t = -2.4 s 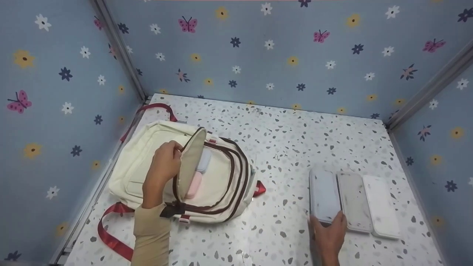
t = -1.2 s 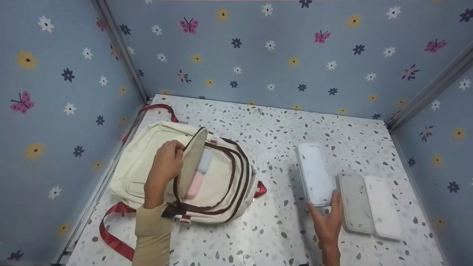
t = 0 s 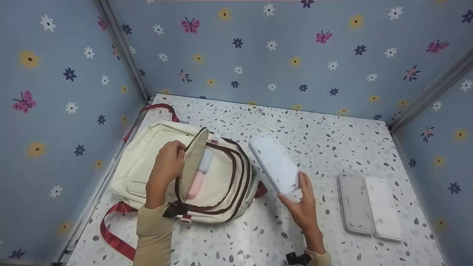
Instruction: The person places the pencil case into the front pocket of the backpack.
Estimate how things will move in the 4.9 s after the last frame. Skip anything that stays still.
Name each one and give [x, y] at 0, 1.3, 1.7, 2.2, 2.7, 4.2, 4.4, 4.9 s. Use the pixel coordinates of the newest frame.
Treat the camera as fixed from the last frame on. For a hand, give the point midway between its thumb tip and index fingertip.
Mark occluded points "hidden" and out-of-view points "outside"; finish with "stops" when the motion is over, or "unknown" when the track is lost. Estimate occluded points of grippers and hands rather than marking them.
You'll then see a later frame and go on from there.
light blue pencil case: [276, 164] [227, 172] [225, 170] [225, 168] [222, 165] [212, 161] stops
left hand: [179, 146] [184, 147] [185, 147] [187, 146] [191, 146] stops
right hand: [284, 180] [242, 180] [240, 175] [241, 173] [237, 169] [215, 158] [213, 157] [210, 157]

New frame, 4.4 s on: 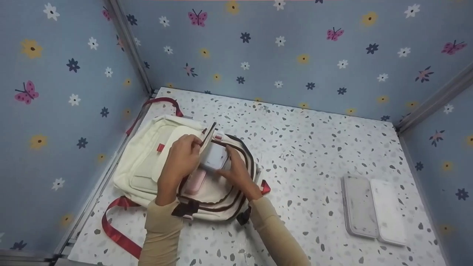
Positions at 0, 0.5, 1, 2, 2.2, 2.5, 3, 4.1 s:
left hand: [195, 141] [196, 142] [193, 143] [199, 143] [200, 143] [199, 144] [201, 145] [181, 142]
right hand: [217, 154] [213, 154] [219, 155] [217, 161] [214, 161] [212, 162] [215, 162] [234, 161]

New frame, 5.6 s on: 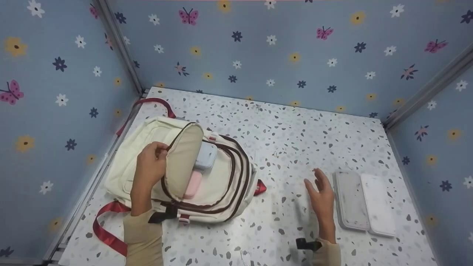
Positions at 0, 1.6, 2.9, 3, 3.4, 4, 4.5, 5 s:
grey pencil case: [352, 200] [352, 200] [349, 199] [349, 199] [353, 197] [339, 183] [317, 174] [289, 172]
left hand: [162, 146] [164, 146] [166, 146] [167, 146] [167, 146] [174, 145] [178, 146] [181, 146]
right hand: [306, 171] [358, 202] unknown

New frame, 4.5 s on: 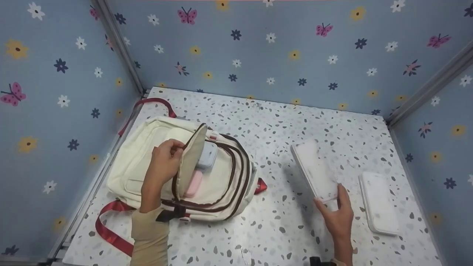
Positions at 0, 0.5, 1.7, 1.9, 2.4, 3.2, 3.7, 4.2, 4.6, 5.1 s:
grey pencil case: [316, 171] [288, 170] [226, 188] [225, 188] [219, 191] [209, 187] [205, 185] [206, 185] stops
left hand: [178, 145] [180, 145] [192, 148] [193, 148] stops
right hand: [321, 187] [299, 184] [244, 193] [243, 193] [233, 193] [213, 184] [205, 181] [211, 183] [211, 194] [207, 191]

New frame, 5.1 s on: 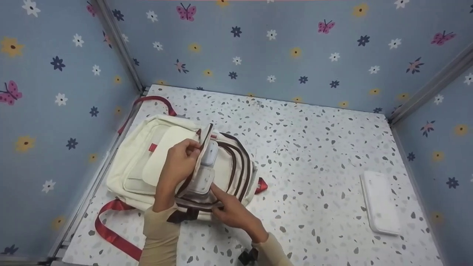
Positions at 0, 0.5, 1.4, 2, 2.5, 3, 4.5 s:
right hand: [207, 191] [200, 191] [216, 185] [250, 173] [278, 173] [310, 178] [382, 207]

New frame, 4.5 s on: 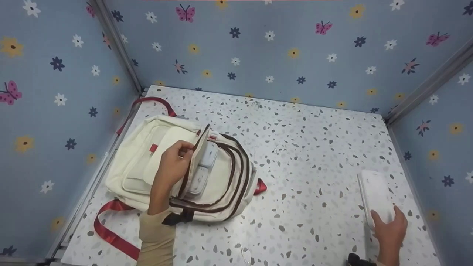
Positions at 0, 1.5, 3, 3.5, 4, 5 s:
white pencil case: [378, 199] [377, 199] [351, 177] [337, 169] [313, 164] [269, 165]
right hand: [379, 206] [377, 215] [358, 192] [346, 184] [325, 177] [286, 174]

